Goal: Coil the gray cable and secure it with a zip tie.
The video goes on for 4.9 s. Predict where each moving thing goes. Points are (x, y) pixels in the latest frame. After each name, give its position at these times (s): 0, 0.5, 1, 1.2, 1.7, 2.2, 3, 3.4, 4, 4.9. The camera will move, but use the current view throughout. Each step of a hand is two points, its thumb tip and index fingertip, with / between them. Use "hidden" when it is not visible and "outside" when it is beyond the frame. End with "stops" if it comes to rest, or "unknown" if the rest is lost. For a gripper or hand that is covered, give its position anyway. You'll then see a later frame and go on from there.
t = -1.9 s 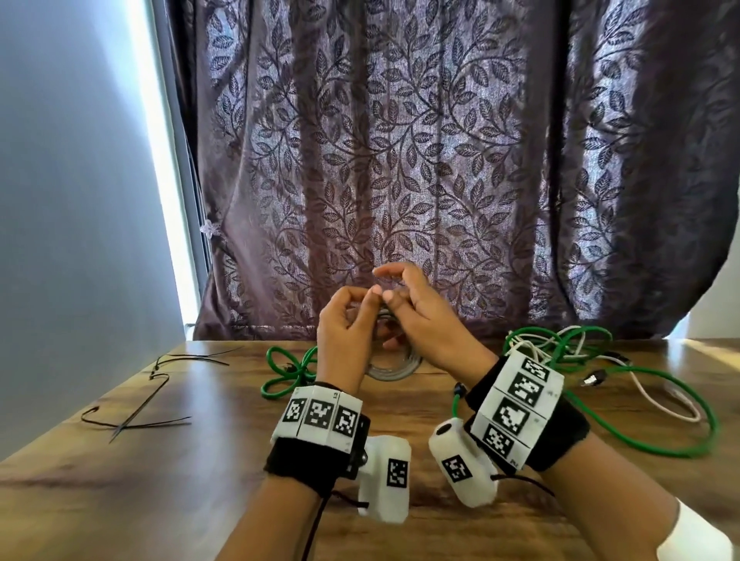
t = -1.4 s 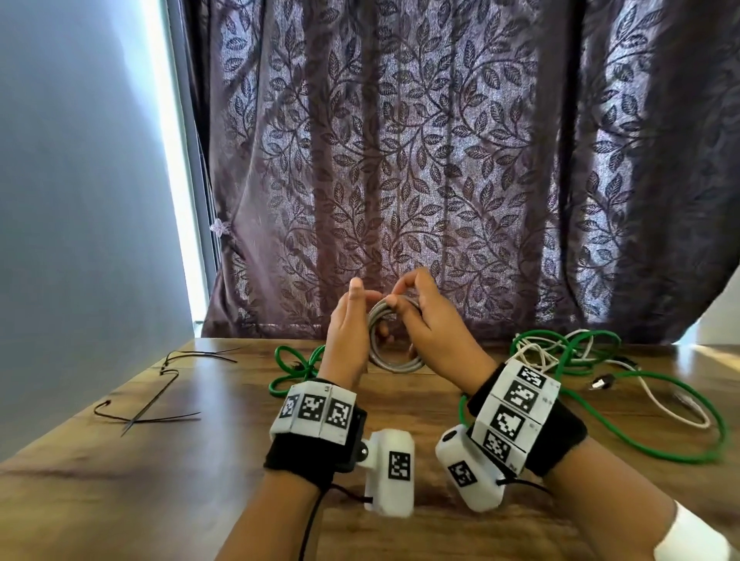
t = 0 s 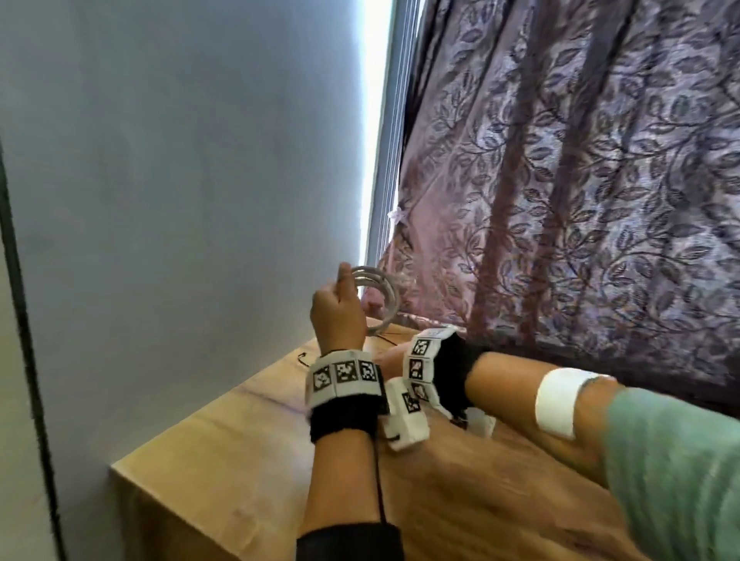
gray cable: (372, 300) (345, 296) (371, 303) (394, 304) (638, 349) (624, 382) (626, 409) (635, 402) (642, 406) (657, 395)
black zip tie: (303, 360) (370, 332) (417, 291) (487, 278) (635, 275) (584, 304) (551, 347) (536, 367) (585, 363) (573, 347)
left hand: (342, 259)/(362, 285) (309, 262)/(331, 287) (343, 264)/(361, 292) (370, 265)/(388, 293) (640, 297)/(602, 333) (599, 328)/(591, 362) (610, 349)/(604, 384) (609, 361)/(623, 373) (627, 383)/(652, 372) (650, 343)/(672, 354)

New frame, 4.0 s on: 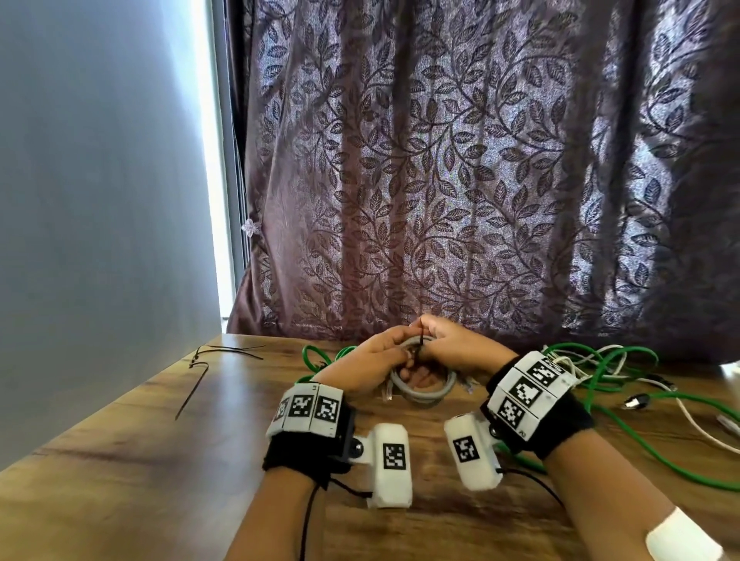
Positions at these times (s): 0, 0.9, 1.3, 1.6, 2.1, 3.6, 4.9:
gray cable: (422, 369) (414, 359) (411, 359) (409, 359) (413, 372) (388, 378) (410, 387)
black zip tie: (421, 338) (408, 325) (429, 327) (443, 315) (435, 324) (419, 325) (421, 360)
left hand: (411, 352)/(429, 339) (403, 317)/(425, 322) (403, 317)/(419, 315) (401, 319)/(421, 323) (415, 325)/(423, 333) (391, 334)/(393, 333) (426, 346)/(424, 339)
right hand: (410, 357)/(404, 339) (428, 322)/(418, 321) (451, 309)/(456, 287) (473, 285)/(466, 278) (460, 265)/(469, 273) (457, 270)/(443, 275) (435, 327)/(432, 327)

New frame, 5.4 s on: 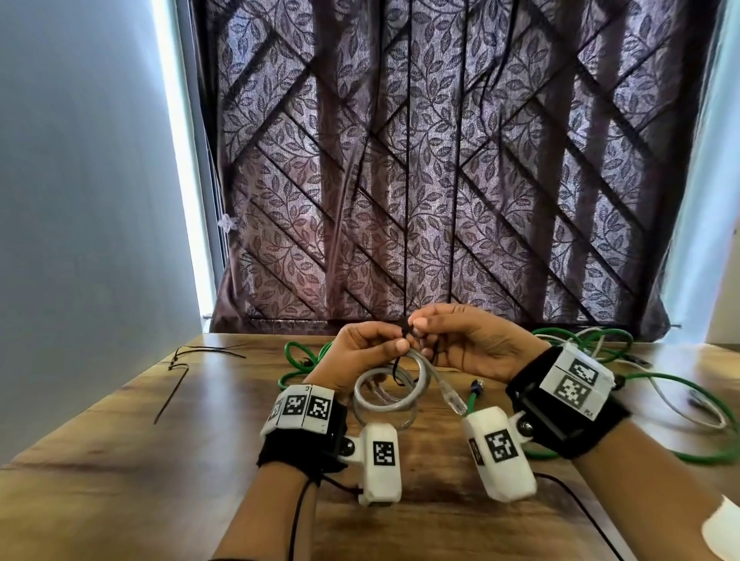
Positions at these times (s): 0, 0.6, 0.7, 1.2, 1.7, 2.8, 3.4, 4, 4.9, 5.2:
gray cable: (391, 386) (390, 385) (390, 386) (391, 387) (391, 388) (391, 384) (384, 377) (376, 378) (377, 386) (377, 388)
left hand: (406, 346)/(408, 339) (407, 347)/(409, 339) (406, 348)/(409, 340) (408, 347)/(413, 345) (410, 344)/(416, 345) (399, 342)/(406, 342) (398, 324)/(403, 329) (387, 331)/(390, 330) (396, 338)/(399, 339) (397, 339)/(400, 341)
right hand: (417, 327)/(410, 321) (424, 336)/(410, 320) (424, 337)/(410, 320) (417, 331)/(414, 320) (417, 331)/(413, 318) (406, 334)/(404, 328) (400, 317)/(404, 317) (400, 322)/(394, 315) (404, 331)/(402, 329) (398, 331)/(402, 331)

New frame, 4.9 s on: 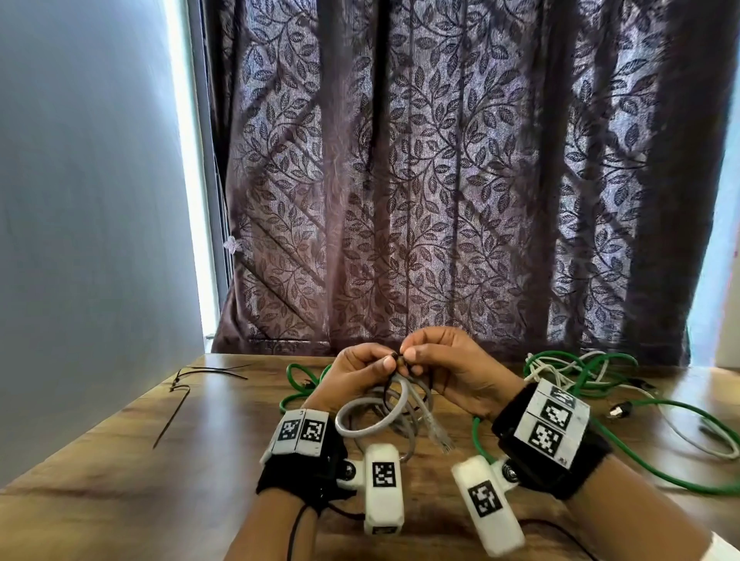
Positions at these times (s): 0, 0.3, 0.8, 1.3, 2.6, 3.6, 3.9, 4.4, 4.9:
gray cable: (379, 412) (379, 414) (383, 413) (400, 416) (342, 322) (366, 326) (365, 316) (368, 319) (408, 357)
black zip tie: (404, 384) (404, 386) (404, 383) (414, 391) (358, 323) (384, 335) (374, 337) (378, 342) (403, 318)
left hand: (398, 363)/(401, 364) (399, 364)/(402, 366) (400, 365)/(404, 364) (420, 377)/(415, 376) (349, 326)/(337, 322) (374, 328)/(368, 336) (364, 331)/(364, 336) (375, 332)/(374, 335) (396, 338)/(376, 338)
right hand: (406, 356)/(403, 354) (400, 356)/(404, 355) (399, 363)/(406, 356) (415, 370)/(408, 357) (390, 317)/(385, 318) (388, 343)/(415, 368) (375, 351)/(409, 372) (377, 347)/(411, 370) (398, 351)/(416, 261)

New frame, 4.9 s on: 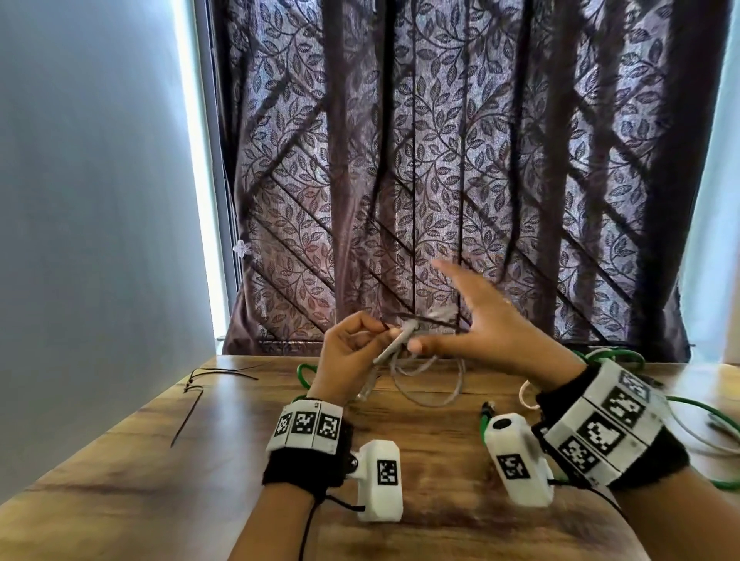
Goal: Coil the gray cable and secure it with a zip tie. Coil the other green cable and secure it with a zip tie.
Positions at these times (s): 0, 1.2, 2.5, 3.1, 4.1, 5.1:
gray cable: (416, 356) (389, 379) stops
black zip tie: (410, 318) (397, 384) (397, 384) (397, 384) hidden hidden
green cable with black plugs: (601, 359) (601, 359) (586, 363) (652, 355) (470, 312) (430, 308)
white cable: (530, 393) (530, 393) (530, 393) (530, 393) (552, 343) (510, 389)
left hand: (405, 337)/(386, 338) (347, 332)/(351, 341) (544, 399)/(556, 409) (565, 352)/(571, 373) (472, 313)/(489, 337) (419, 299)/(436, 325)
right hand: (407, 350)/(423, 262) (405, 375)/(403, 386) (604, 324)/(591, 331) (675, 370)/(630, 333) (540, 305)/(548, 291) (497, 331)/(507, 331)

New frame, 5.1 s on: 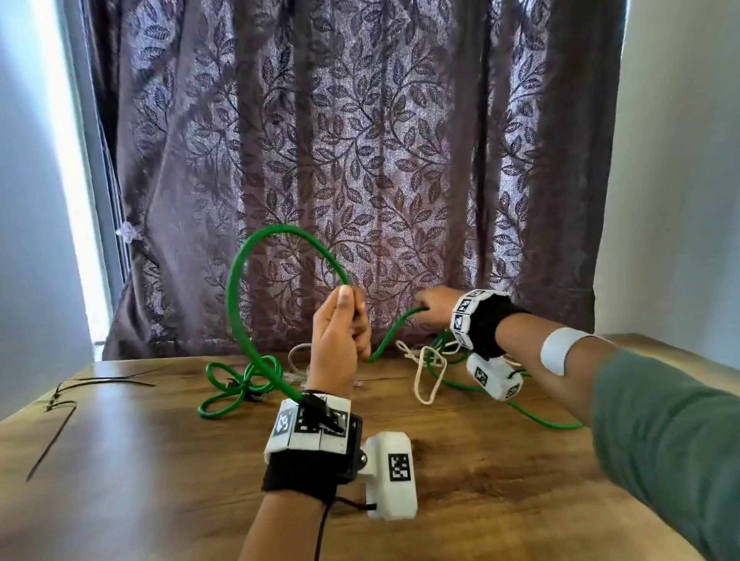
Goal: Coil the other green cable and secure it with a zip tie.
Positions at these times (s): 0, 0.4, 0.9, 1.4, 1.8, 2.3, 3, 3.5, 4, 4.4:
green cable with black plugs: (353, 295) (371, 341) (372, 363) (347, 284) (310, 273) (349, 309) (374, 329) (375, 353) (396, 284) (374, 290)
left hand: (343, 285)/(360, 311) (340, 291)/(359, 314) (349, 289)/(371, 313) (328, 292)/(326, 287) (268, 303)/(269, 305) (342, 312)/(342, 306) (409, 362)/(399, 359) (374, 307)/(337, 336) (384, 349)/(377, 297) (356, 337)/(366, 303)
right hand: (414, 317)/(422, 316) (499, 234)/(498, 237) (424, 232)/(422, 239) (405, 237)/(402, 270) (391, 321)/(396, 344) (362, 293)/(359, 320) (365, 325)/(352, 326) (365, 307)/(377, 341) (382, 272)/(373, 269) (368, 305)/(366, 298)

